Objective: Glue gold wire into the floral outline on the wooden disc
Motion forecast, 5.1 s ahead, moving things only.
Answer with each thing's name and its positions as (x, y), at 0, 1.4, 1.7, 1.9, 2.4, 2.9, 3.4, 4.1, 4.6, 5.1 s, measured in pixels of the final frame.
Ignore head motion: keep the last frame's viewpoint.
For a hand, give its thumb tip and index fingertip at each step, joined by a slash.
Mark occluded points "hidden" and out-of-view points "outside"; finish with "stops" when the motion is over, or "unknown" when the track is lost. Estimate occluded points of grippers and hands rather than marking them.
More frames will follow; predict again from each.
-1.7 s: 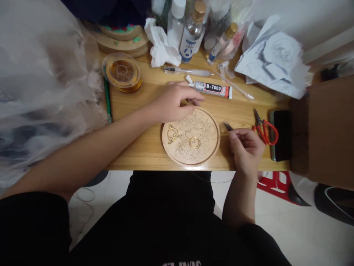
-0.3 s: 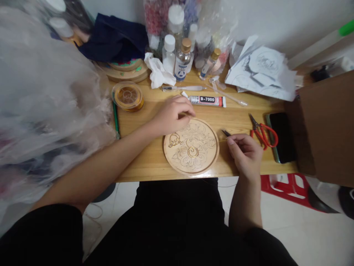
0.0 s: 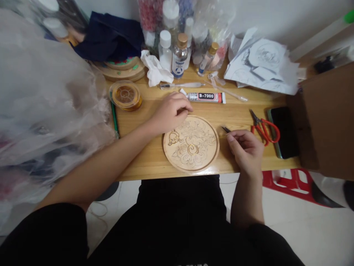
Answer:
left hand: (185, 110)/(191, 113) (189, 113)/(194, 114) (189, 115)/(191, 117) (188, 113)/(188, 117) (190, 114)/(187, 115) (193, 119)/(192, 117) (171, 123)/(169, 127) (176, 126)/(178, 123) (178, 125)/(179, 125) (177, 154)/(182, 153)
right hand: (227, 136)/(228, 136) (227, 135)/(228, 136) (227, 136)/(227, 136) (226, 136)/(228, 136) (225, 137)/(227, 136) (224, 138)/(228, 136) (236, 145)/(239, 146) (204, 144)/(206, 143) stops

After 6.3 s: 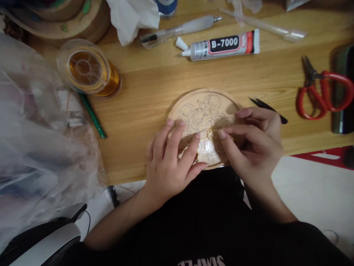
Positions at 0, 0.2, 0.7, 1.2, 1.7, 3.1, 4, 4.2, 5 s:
left hand: (209, 164)/(198, 136) (208, 162)/(198, 137) (211, 163)/(199, 136) (211, 161)/(200, 135) (207, 163)/(196, 132) (211, 162)/(201, 133) (210, 161)/(201, 134) (209, 161)/(200, 134) (202, 158)/(195, 134)

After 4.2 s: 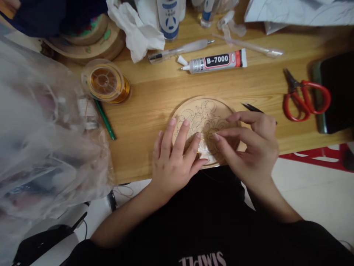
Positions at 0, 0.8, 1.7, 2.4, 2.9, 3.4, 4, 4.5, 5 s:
B-7000 glue tube: (217, 61) (217, 61) (217, 61) (217, 61) (217, 61) (207, 63) (242, 171) (244, 187) (281, 158)
left hand: (209, 159)/(200, 135) (202, 156)/(195, 134) (199, 153)/(193, 135) (198, 155)/(195, 138) (213, 174)/(230, 140) unknown
right hand: (216, 134)/(219, 135) (216, 135)/(219, 134) (218, 136)/(220, 136) (226, 138)/(232, 139) (222, 196)/(212, 190) (214, 50)/(211, 33) (259, 223)/(256, 210) (295, 232)/(256, 216) outside/(308, 170)

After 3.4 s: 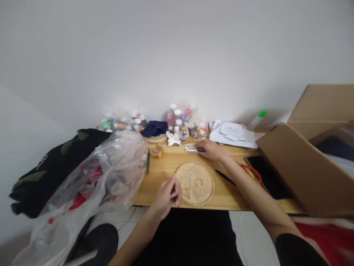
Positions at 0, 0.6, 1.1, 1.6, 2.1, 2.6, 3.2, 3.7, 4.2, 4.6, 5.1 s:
B-7000 glue tube: (195, 149) (203, 189) (207, 204) (230, 195) (216, 184) (214, 185) stops
left hand: (177, 173)/(175, 190) (205, 196)/(200, 183) (206, 203)/(205, 191) (183, 191)/(185, 193) (168, 186)/(166, 202) (166, 191)/(168, 202) (177, 198)/(183, 193) stops
right hand: (194, 146)/(194, 142) (203, 201)/(199, 191) (220, 213)/(210, 215) (239, 190)/(228, 191) (218, 172)/(213, 175) (215, 174)/(210, 176) stops

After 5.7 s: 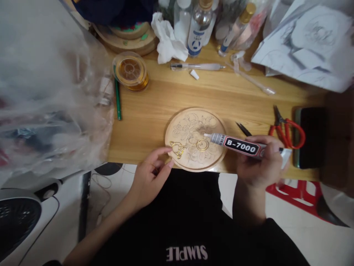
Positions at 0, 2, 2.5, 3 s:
B-7000 glue tube: (243, 147) (236, 140) stops
left hand: (171, 162)/(173, 150) (175, 163)/(167, 134) stops
right hand: (270, 142)/(252, 142) (249, 128)/(239, 139) (247, 128)/(241, 135) (248, 128)/(240, 136)

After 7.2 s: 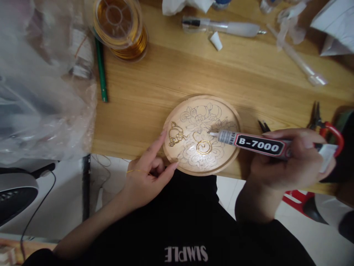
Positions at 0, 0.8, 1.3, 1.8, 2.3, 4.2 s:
B-7000 glue tube: hidden (265, 145) (267, 148) (266, 148) (264, 148) (274, 145)

